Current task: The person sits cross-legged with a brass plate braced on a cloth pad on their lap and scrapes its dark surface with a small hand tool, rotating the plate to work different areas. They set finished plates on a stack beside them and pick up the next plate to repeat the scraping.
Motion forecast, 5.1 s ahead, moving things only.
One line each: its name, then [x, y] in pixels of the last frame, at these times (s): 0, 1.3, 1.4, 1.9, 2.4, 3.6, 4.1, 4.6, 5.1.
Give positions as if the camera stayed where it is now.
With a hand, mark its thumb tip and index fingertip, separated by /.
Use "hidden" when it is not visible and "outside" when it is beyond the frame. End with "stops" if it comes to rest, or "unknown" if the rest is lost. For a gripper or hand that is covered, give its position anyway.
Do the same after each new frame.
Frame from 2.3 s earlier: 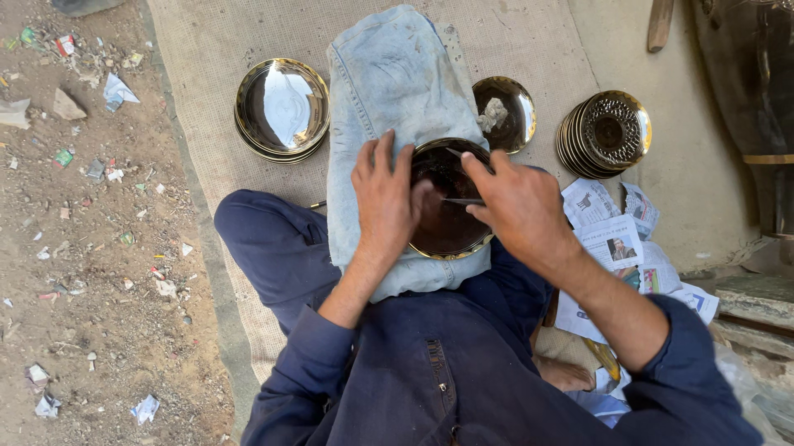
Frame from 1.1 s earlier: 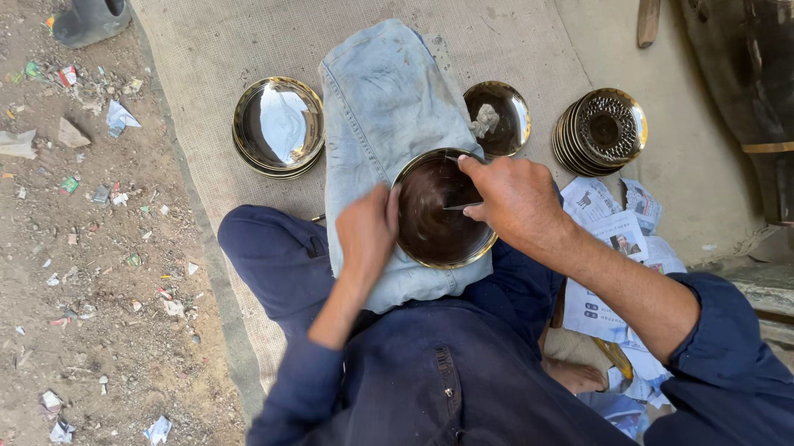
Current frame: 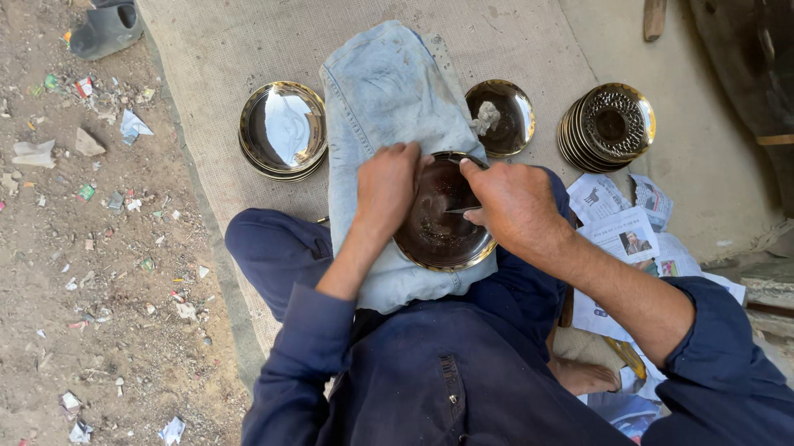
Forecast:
dark brass plate: [447, 212] [440, 213] [440, 214] [434, 219] [272, 150] [284, 129] stops
dark brass plate: [500, 118] [500, 118] [500, 118] [500, 118] [500, 118] [493, 119] [553, 141] [446, 207] [450, 207]
two-pronged metal scraping tool: [469, 208] [464, 210] [463, 212] [459, 228] [547, 223] [531, 116] [599, 176] [514, 194] [495, 228]
left hand: [428, 157]/[409, 164] [412, 172]/[392, 178] [418, 163]/[400, 168] [388, 236]/[377, 258] [254, 190]/[275, 209] [284, 256]/[271, 240] [294, 257]/[275, 241] [387, 217]/[362, 191] [446, 220]/[398, 161]
right hand: [468, 218]/[466, 160] [461, 223]/[466, 165] [460, 223]/[464, 166] [464, 243]/[480, 189] [527, 219]/[540, 212] [518, 123]/[529, 124] [590, 156]/[597, 154] [500, 189]/[507, 185] [485, 242]/[502, 181]

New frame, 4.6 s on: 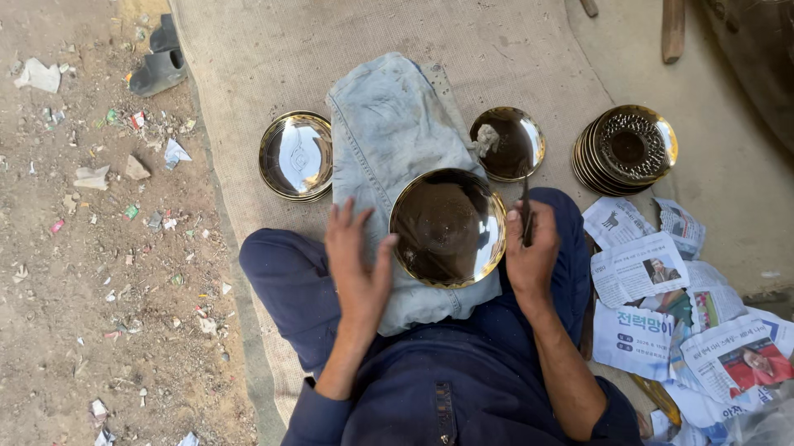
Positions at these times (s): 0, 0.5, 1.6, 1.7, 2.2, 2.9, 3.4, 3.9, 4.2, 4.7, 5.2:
two-pronged metal scraping tool: [526, 217] [501, 250] [486, 243] [485, 242] [486, 243] [488, 245] [486, 244] [486, 244] [487, 237] [479, 224] [478, 223]
left hand: [392, 237]/[368, 212] [455, 242]/[405, 183] [463, 242]/[413, 184] [464, 242]/[412, 184] [465, 242]/[415, 186] [468, 242]/[416, 186] [467, 241]/[418, 187] [468, 242]/[417, 187] [459, 243]/[417, 189] [412, 202]/[403, 215] [426, 180]/[414, 185]
right hand: [510, 212]/[518, 207] [490, 265]/[507, 203] [489, 261]/[486, 210] [488, 259]/[484, 210] [488, 260]/[484, 209] [490, 262]/[486, 212] [488, 263]/[485, 213] [488, 263]/[483, 214] [491, 254]/[490, 196] [483, 236]/[468, 183] [479, 235]/[468, 182]

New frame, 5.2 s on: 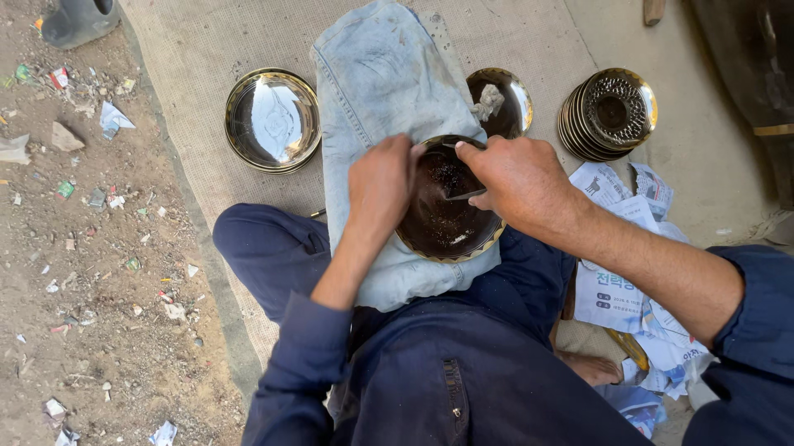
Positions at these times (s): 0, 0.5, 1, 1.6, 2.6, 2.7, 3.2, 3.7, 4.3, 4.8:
dark brass plate: [450, 198] [447, 203] [447, 207] [445, 213] [438, 216] [437, 216] [437, 218] [433, 213] [250, 148] [273, 117]
two-pronged metal scraping tool: [473, 192] [470, 198] [471, 200] [469, 206] [466, 211] [463, 211] [464, 215] [461, 231] [552, 211] [543, 142]
left hand: [417, 148]/[403, 154] [395, 217]/[386, 236] [395, 194]/[383, 214] [410, 167]/[393, 178] [389, 230]/[380, 252] [387, 210]/[374, 227] [385, 231]/[378, 255] [389, 233]/[381, 260] [223, 185]/[249, 202] [267, 202]/[255, 205]
right hand: [473, 205]/[462, 150] [470, 211]/[459, 152] [472, 210]/[457, 158] [466, 216]/[452, 164] [464, 223]/[455, 161] [462, 223]/[455, 163] [464, 225]/[460, 166] [455, 238]/[486, 195] [530, 210]/[547, 203] [529, 137]/[538, 140]

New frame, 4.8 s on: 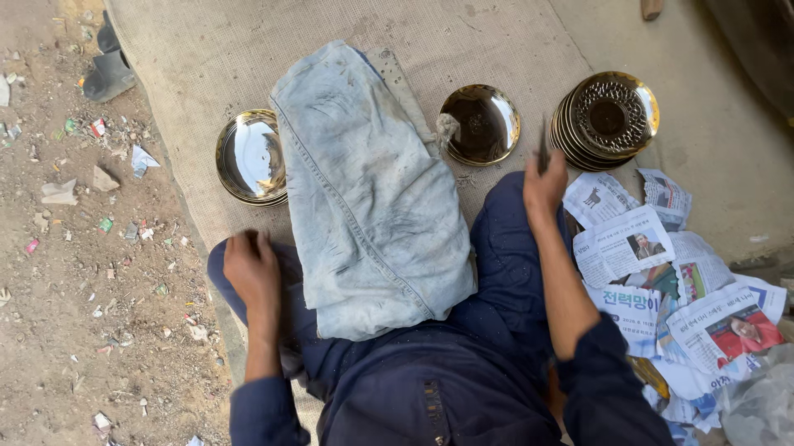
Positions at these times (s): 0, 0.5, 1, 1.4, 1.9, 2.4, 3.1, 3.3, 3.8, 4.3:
dark brass plate: [479, 124] [480, 124] [504, 159] [429, 214] [409, 223] [410, 220] [410, 219] [404, 220] [401, 221] [410, 228]
two-pronged metal scraping tool: [543, 151] [524, 120] [573, 170] [533, 195] [525, 217] [472, 233] [468, 234] [462, 225] [455, 210] [462, 215]
left hand: [266, 231]/[257, 234] [281, 259]/[266, 253] [293, 258]/[275, 248] [302, 267]/[277, 257] [429, 234]/[372, 182] [448, 227]/[388, 174] [451, 227]/[392, 174] [445, 228]/[389, 175] [401, 179]/[388, 191] [398, 220]/[386, 233]
right hand: [528, 147]/[539, 149] [503, 127]/[521, 132] [573, 149]/[581, 146] [507, 186]/[510, 187] [488, 239]/[514, 185] [469, 244]/[467, 189] [468, 250]/[461, 196] [466, 241]/[456, 184] [458, 221]/[434, 169] [466, 226]/[452, 170]

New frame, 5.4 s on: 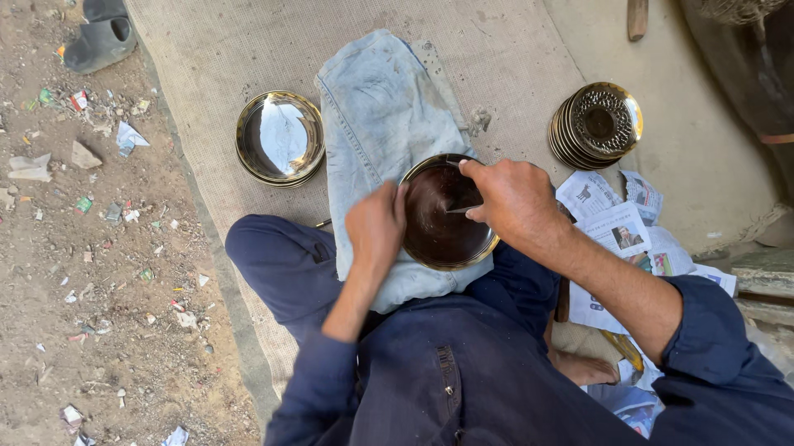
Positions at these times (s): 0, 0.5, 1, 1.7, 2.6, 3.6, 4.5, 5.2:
dark brass plate: [448, 212] [442, 215] [440, 220] [436, 220] [432, 219] [405, 218] [423, 212] [423, 212]
two-pronged metal scraping tool: [470, 207] [463, 210] [463, 217] [459, 218] [502, 236] [536, 216] [452, 261] [462, 262]
left hand: [405, 187]/[393, 200] [427, 162]/[408, 167] [399, 204]/[381, 215] [397, 202]/[378, 214] [388, 233]/[375, 262] [357, 205]/[359, 216] [437, 236]/[452, 231] [451, 241]/[447, 216]
right hand: [470, 216]/[462, 166] [463, 219]/[455, 168] [464, 227]/[459, 173] [458, 227]/[454, 174] [470, 251]/[498, 210] [514, 214]/[535, 212] [432, 280]/[436, 263] [434, 293]/[446, 276]

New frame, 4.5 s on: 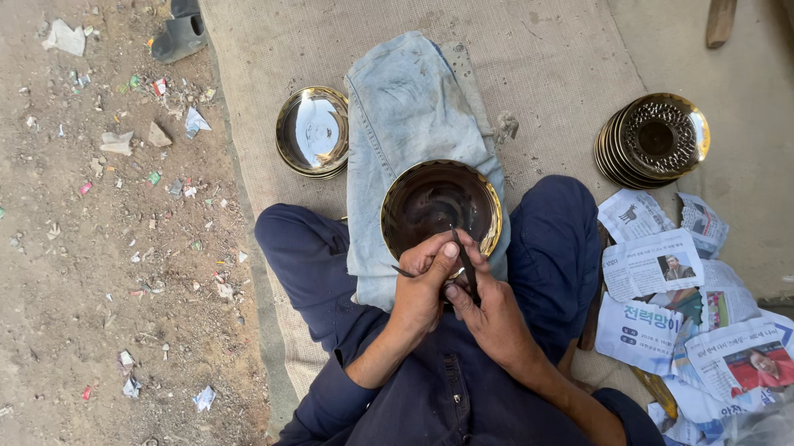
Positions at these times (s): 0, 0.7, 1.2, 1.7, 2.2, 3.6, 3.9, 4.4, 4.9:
dark brass plate: [440, 217] [440, 217] [451, 219] [456, 219] [459, 219] [455, 215] stops
two-pronged metal scraping tool: [466, 270] [477, 272] [483, 239] [479, 236] [480, 234] [472, 210] [477, 220] stops
left hand: [452, 243]/[470, 239] [466, 250]/[467, 223] [453, 230]/[399, 173] [455, 229]/[403, 173] [459, 229]/[407, 173] [426, 168]/[417, 171] [407, 223]/[401, 240] [433, 163]/[417, 172] [419, 183]/[402, 191]
right hand: [445, 287]/[453, 270] [446, 300]/[461, 285] [477, 250]/[485, 198] [475, 249]/[478, 196] [476, 248]/[482, 191] [471, 214]/[453, 168] [479, 225]/[473, 172] [475, 224]/[473, 172] [474, 230]/[476, 174]

